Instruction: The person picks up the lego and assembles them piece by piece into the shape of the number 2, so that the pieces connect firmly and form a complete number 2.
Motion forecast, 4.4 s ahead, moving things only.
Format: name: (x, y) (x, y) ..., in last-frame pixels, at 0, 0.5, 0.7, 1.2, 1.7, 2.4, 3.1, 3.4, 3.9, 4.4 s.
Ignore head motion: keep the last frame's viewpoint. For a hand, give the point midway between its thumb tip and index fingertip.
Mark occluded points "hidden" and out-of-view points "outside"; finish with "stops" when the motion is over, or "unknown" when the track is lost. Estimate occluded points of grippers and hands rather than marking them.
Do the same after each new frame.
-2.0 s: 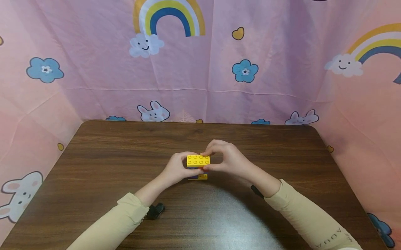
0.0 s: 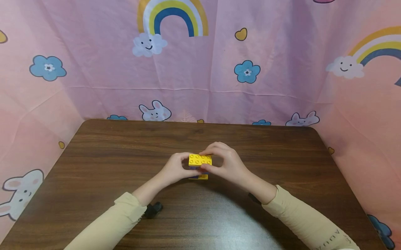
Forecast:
yellow, red and blue lego number 2: (200, 167) (200, 167) (199, 167) (200, 167) (200, 167) (200, 167) (202, 166) (203, 165) (204, 163) (206, 160)
left hand: (195, 166) (187, 166) (185, 167) (182, 168) (182, 168) (183, 167) (185, 165) (186, 165) (188, 162) (191, 160)
right hand: (194, 161) (196, 162) (197, 163) (202, 166) (202, 167) (202, 168) (204, 165) (205, 164) (207, 162) (210, 158)

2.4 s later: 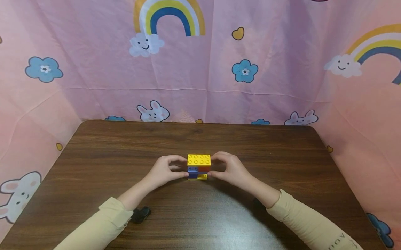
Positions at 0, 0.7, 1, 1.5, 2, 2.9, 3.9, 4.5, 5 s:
yellow, red and blue lego number 2: (199, 167) (201, 166) (201, 165) (203, 163) (205, 160) (209, 156) stops
left hand: (181, 168) (183, 166) (184, 165) (186, 163) (189, 160) (193, 157) stops
right hand: (201, 168) (203, 166) (203, 164) (206, 162) (208, 159) (211, 154) stops

